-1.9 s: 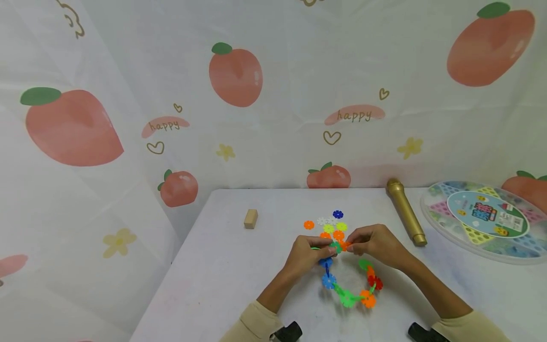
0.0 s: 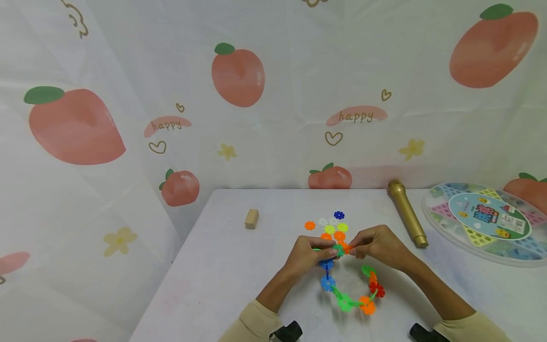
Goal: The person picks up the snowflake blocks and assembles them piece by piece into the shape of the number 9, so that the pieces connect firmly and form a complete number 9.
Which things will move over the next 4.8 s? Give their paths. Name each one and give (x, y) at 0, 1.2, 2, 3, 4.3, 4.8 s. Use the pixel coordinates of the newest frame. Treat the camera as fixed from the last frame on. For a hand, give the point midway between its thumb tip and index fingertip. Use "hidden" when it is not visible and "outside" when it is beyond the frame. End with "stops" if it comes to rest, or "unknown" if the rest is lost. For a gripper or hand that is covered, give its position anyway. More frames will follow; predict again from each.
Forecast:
right hand: (349, 253) (346, 252) (346, 251) (340, 257) (339, 245) (339, 250)

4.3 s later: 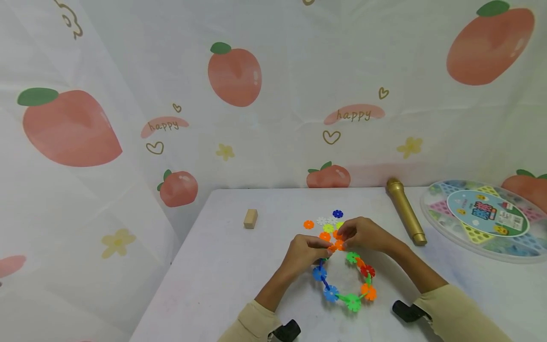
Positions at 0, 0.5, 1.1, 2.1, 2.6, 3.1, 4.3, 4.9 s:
right hand: (338, 244) (337, 249) (341, 248) (341, 244) (341, 244) (340, 246) (343, 243) (346, 236)

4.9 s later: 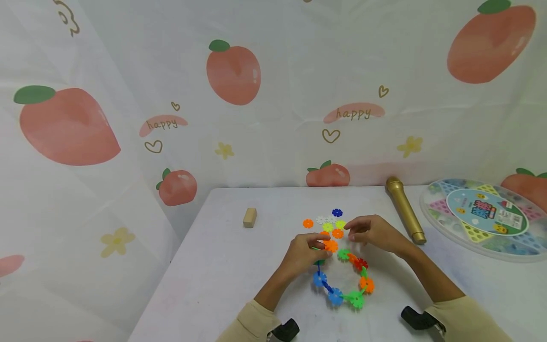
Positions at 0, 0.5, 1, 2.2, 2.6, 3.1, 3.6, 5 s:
yellow snowflake block: (340, 224) (340, 224) (340, 225) (344, 228) (342, 235) (341, 240) stops
right hand: (346, 235) (342, 225) (340, 225) (343, 231) (342, 238) (341, 244) stops

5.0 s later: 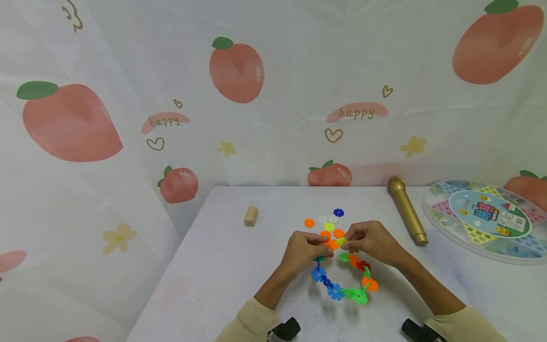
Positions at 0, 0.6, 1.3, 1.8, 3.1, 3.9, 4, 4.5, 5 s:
left hand: (331, 247) (330, 241) (328, 240) stops
right hand: (342, 248) (338, 245) (340, 254) (341, 241) (341, 237) (340, 239) (339, 239) stops

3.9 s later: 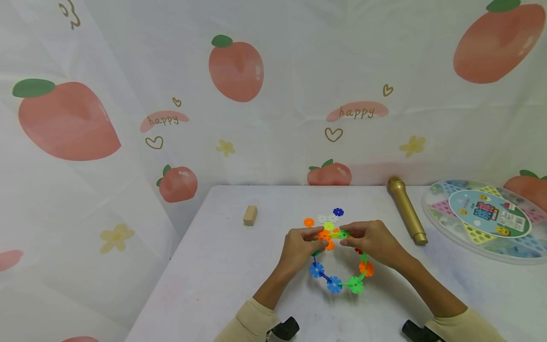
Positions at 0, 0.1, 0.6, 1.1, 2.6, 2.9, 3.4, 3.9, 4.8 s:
multicolored snowflake block ring: (341, 260) (341, 260) (342, 261) (336, 266) (334, 275) stops
yellow snowflake block: (334, 235) (335, 235) (335, 236) (333, 237) (339, 249) stops
left hand: (326, 237) (326, 237) (326, 238) (325, 239) (329, 248) stops

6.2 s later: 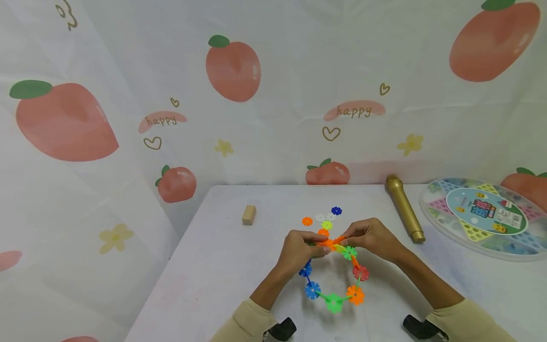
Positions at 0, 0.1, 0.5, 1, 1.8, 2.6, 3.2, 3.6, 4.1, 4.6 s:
orange snowflake block: (329, 244) (329, 243) (329, 241) (327, 241) (319, 251) stops
yellow snowflake block: (339, 248) (339, 247) (341, 245) (339, 243) (329, 247) stops
orange snowflake block: (339, 239) (339, 238) (340, 237) (337, 236) (329, 239) stops
dark blue snowflake block: (336, 211) (336, 211) (336, 211) (336, 211) (336, 211) (336, 211) (335, 210) (336, 210) (341, 211) (340, 224)
right hand: (340, 244) (340, 243) (340, 242) (339, 239) (329, 241) (337, 214) (336, 211) (335, 211) (340, 212) (338, 224)

